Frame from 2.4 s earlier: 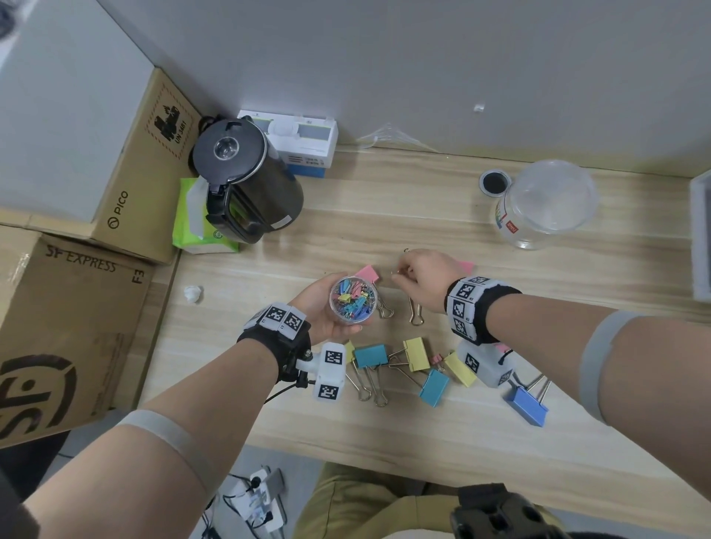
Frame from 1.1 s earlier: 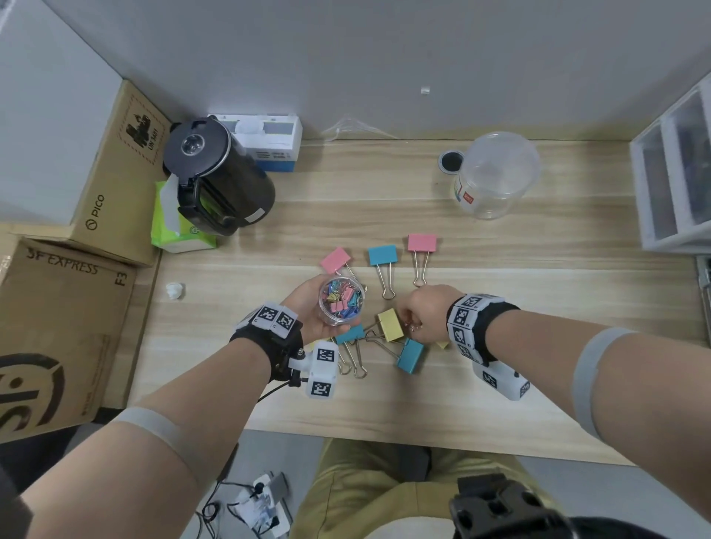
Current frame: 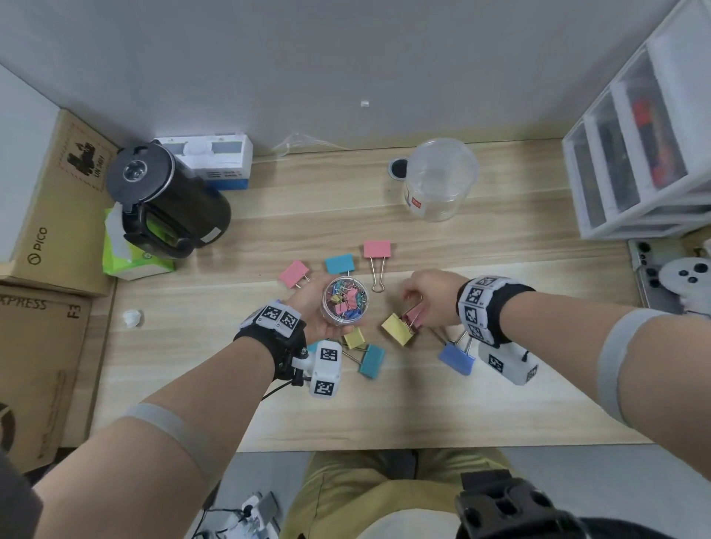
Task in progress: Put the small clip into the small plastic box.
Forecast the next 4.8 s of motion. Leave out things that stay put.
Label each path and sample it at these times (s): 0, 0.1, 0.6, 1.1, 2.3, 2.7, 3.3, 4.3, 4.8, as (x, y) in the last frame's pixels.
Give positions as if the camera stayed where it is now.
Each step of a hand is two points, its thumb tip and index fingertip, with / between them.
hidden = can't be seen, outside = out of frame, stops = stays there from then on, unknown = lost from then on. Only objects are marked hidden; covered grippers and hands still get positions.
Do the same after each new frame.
small clear plastic box of small clips: (344, 300) (346, 301) (349, 297) (340, 294) (332, 286) (325, 295) (306, 297) (328, 306) (336, 298)
large yellow binder clip: (397, 328) (397, 328) (390, 328) (386, 322) (386, 322) (386, 322) (368, 301) stops
left hand: (347, 280)/(363, 297) (349, 280)/(365, 298) (351, 276)/(367, 295) (340, 273)/(358, 291) (330, 265)/(350, 285) (328, 275)/(346, 291) (312, 277)/(326, 293) (325, 283)/(346, 303) (336, 280)/(359, 296)
right hand: (419, 321)/(405, 304) (419, 330)/(396, 308) (398, 333)/(391, 315) (399, 322)/(396, 322) (371, 261)/(365, 259) (410, 313)/(404, 305) (396, 327)/(398, 321) (330, 275)/(332, 275) (346, 273)/(358, 273)

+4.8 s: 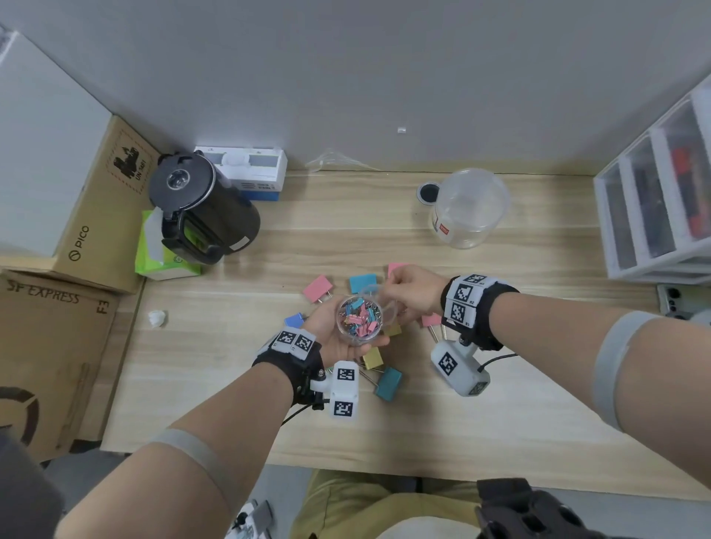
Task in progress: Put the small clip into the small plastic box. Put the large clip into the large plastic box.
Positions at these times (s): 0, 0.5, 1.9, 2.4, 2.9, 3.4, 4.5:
small clear plastic box of small clips: (359, 318) (358, 307) (383, 224) (383, 223) (390, 220) stops
small clear lid: (381, 302) (359, 301) (383, 221) (384, 221) (391, 217) stops
large clear plastic box: (468, 210) (468, 210) (468, 210) (468, 210) (473, 206) (464, 241) (374, 263)
large clear round lid: (473, 199) (473, 199) (473, 199) (473, 199) (474, 192) (471, 233) (402, 246)
left hand: (360, 300)/(381, 318) (358, 287)/(380, 307) (347, 217)/(365, 228) (354, 216)/(370, 223) (363, 226)/(374, 237) (374, 262)/(381, 272) (355, 235)/(384, 268)
right hand: (372, 294)/(383, 295) (361, 334)/(352, 292) (387, 244)/(388, 216) (393, 238)/(389, 216) (431, 198)/(447, 166) (445, 264)/(475, 224) (390, 271)/(405, 225)

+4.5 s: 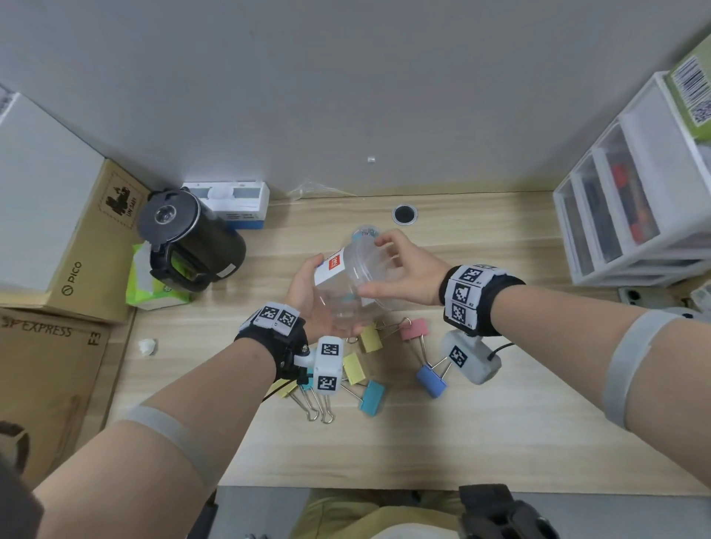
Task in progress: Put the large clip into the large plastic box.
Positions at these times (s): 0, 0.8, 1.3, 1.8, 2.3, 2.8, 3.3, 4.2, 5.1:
large clear plastic box: (351, 282) (317, 305) (308, 295) (279, 305) (252, 313) (253, 306) (289, 282) (314, 304) (302, 316)
large clear round lid: (373, 264) (439, 292) stops
large teal binder clip: (345, 301) (345, 301) (345, 301) (345, 301) (345, 301) (327, 293) (283, 265) hidden (303, 307)
large yellow binder clip: (370, 338) (370, 338) (370, 338) (365, 331) (335, 320) (328, 307) (303, 281) hidden (280, 324)
left hand: (329, 257)/(358, 286) (297, 286)/(312, 299) (279, 278)/(301, 288) (246, 292)/(271, 300) (215, 301)/(244, 309) (217, 291)/(245, 300) (256, 263)/(283, 282) (298, 278)/(325, 305) (279, 294)/(308, 317)
right hand: (358, 288)/(375, 245) (441, 320)/(439, 277) (395, 326)/(383, 316) (390, 323)/(373, 308) (347, 325)/(349, 317) (326, 316)/(336, 304) (311, 283)/(310, 275) (315, 310)/(300, 294) (315, 272)/(307, 268)

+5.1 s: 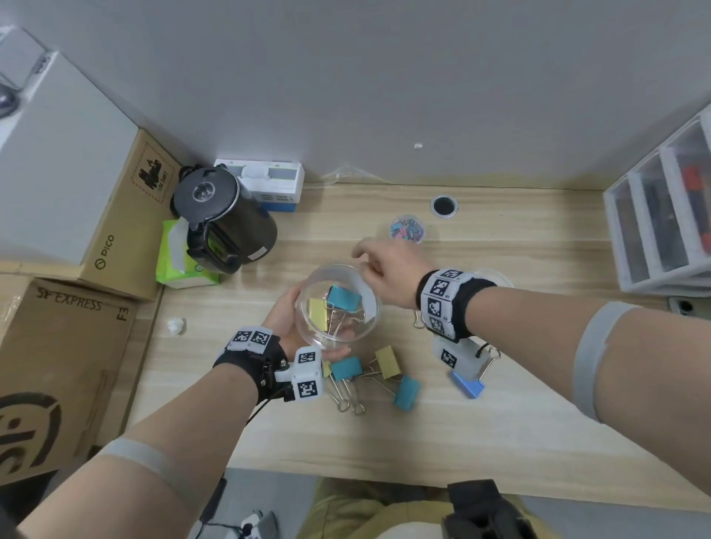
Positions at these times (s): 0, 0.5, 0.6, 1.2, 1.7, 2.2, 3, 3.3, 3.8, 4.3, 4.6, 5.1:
large clear plastic box: (337, 306) (333, 317) (336, 319) (341, 292) (356, 294) (352, 305) (355, 305) (372, 308) (387, 313) (380, 309) (372, 312) (364, 290)
large pink binder clip: hidden (407, 285) (403, 282) (377, 207) (367, 312) (361, 329) (362, 330) (376, 332) (390, 338) (384, 332) (377, 336) (369, 310)
large pink binder clip: (447, 328) (447, 328) (447, 328) (447, 328) (447, 328) (447, 328) (447, 328) (447, 328) (440, 330) (440, 320) (432, 322) (412, 277)
large teal binder clip: (343, 298) (337, 309) (340, 308) (342, 284) (362, 289) (363, 291) (364, 295) (382, 298) (397, 303) (389, 297) (382, 300) (366, 277)
large yellow binder clip: (318, 313) (312, 326) (316, 327) (318, 301) (337, 305) (336, 312) (335, 313) (353, 315) (366, 319) (359, 314) (352, 318) (345, 297)
left hand: (321, 282)/(347, 308) (314, 292)/(341, 312) (317, 294)/(343, 314) (315, 268)/(348, 292) (338, 268)/(365, 298) (339, 275)/(363, 305) (337, 281)/(365, 305) (357, 283)/(379, 308) (376, 288)/(396, 313) (366, 283)/(387, 306) (356, 289)/(379, 308) (337, 265)/(367, 287)
right hand: (363, 262)/(353, 257) (419, 307)/(421, 286) (418, 311)/(416, 288) (390, 240)/(388, 218) (374, 271)/(364, 275) (369, 296)/(352, 288) (433, 263)/(422, 262) (454, 329)/(474, 323) (443, 337)/(454, 327) (438, 318)/(443, 300) (449, 328)/(439, 317) (404, 298)/(402, 269)

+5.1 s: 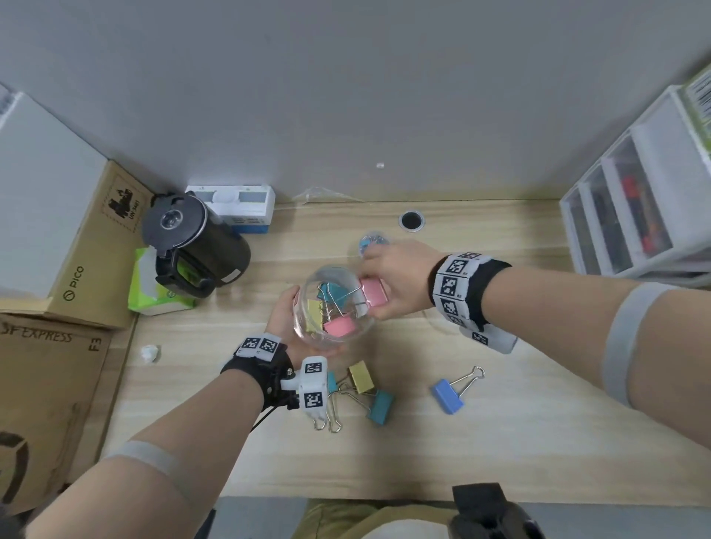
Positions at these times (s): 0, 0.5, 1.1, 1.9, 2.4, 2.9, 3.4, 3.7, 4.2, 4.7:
large clear plastic box: (333, 307) (332, 319) (325, 325) (314, 336) (311, 344) (308, 308) (323, 322) (327, 319) (336, 320) (338, 333)
large pink binder clip: (339, 326) (341, 341) (333, 346) (322, 357) (318, 367) (317, 330) (330, 344) hidden hidden hidden
large pink binder clip: (374, 292) (352, 318) (342, 321) (330, 331) (327, 340) (327, 304) (340, 316) hidden hidden hidden
large teal binder clip: (334, 293) (332, 301) (321, 310) (309, 321) (306, 329) (303, 293) (320, 307) (322, 303) hidden hidden
large yellow binder clip: (314, 315) (315, 326) (308, 333) (295, 346) (292, 355) (289, 317) (305, 332) (310, 334) hidden hidden
large teal binder clip: (380, 406) (380, 406) (380, 406) (380, 406) (379, 403) (410, 320) (350, 328) (339, 347) (355, 335) (357, 350)
large blue binder clip: (447, 396) (447, 396) (447, 396) (390, 393) hidden hidden hidden hidden (333, 332) (324, 355)
left hand: (304, 284)/(337, 303) (310, 295)/(343, 311) (296, 306)/(329, 317) (283, 320)/(320, 330) (281, 329)/(316, 339) (275, 293)/(317, 303) (296, 303)/(331, 320) (303, 297)/(336, 310) (308, 296)/(333, 305) (331, 306)/(343, 320)
right hand: (366, 314)/(365, 285) (348, 298)/(348, 296) (435, 403)/(435, 373) (396, 394)/(395, 381) (381, 420)/(390, 394) (398, 337)/(424, 322) (340, 342)/(378, 316) (322, 332)/(362, 326) (343, 308)/(326, 303) (320, 312)/(316, 312)

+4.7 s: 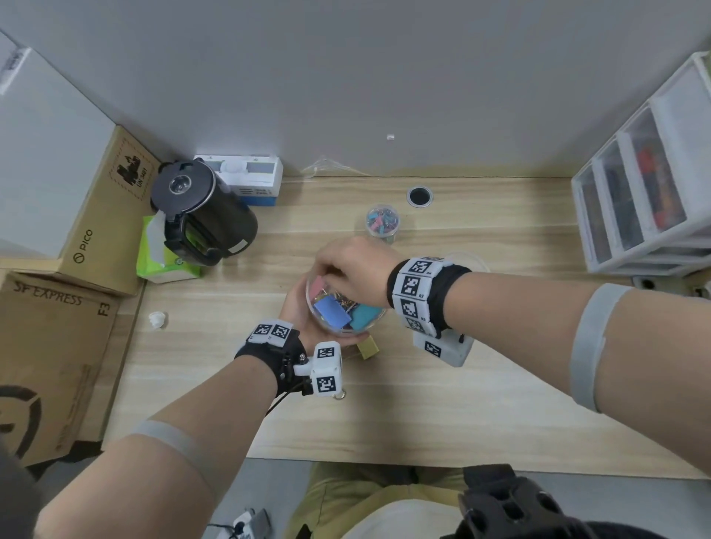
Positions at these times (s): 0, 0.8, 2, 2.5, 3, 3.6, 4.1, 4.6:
large clear plastic box: (344, 300) (275, 328) (309, 311) (248, 337) (240, 338) (239, 340) (255, 332) (295, 288)
large pink binder clip: hidden (288, 321) (321, 306) (262, 330) (252, 333) (252, 335) (265, 326) hidden
large yellow binder clip: (368, 347) (360, 346) (299, 292) (234, 320) (224, 323) (223, 324) (237, 316) (281, 268)
large teal binder clip: (363, 317) (295, 345) (329, 324) (270, 348) (261, 353) (260, 354) (274, 344) (317, 304)
large blue binder clip: (332, 312) (260, 349) (298, 331) (239, 359) (229, 361) (228, 361) (243, 353) (289, 304)
large yellow binder clip: hidden hidden hidden (296, 358) (296, 358) (294, 362) (314, 315) (293, 258)
left hand: (339, 273)/(350, 287) (249, 311)/(290, 326) (284, 289)/(322, 312) (221, 323)/(265, 335) (213, 326)/(253, 340) (214, 327)/(253, 340) (226, 318)/(266, 331) (276, 268)/(311, 284)
right hand: (327, 275)/(324, 276) (375, 349)/(358, 330) (333, 268)/(306, 257) (320, 334)/(315, 314) (318, 355)/(317, 334) (292, 367)/(291, 337) (317, 328)/(311, 301) (286, 269)/(307, 249)

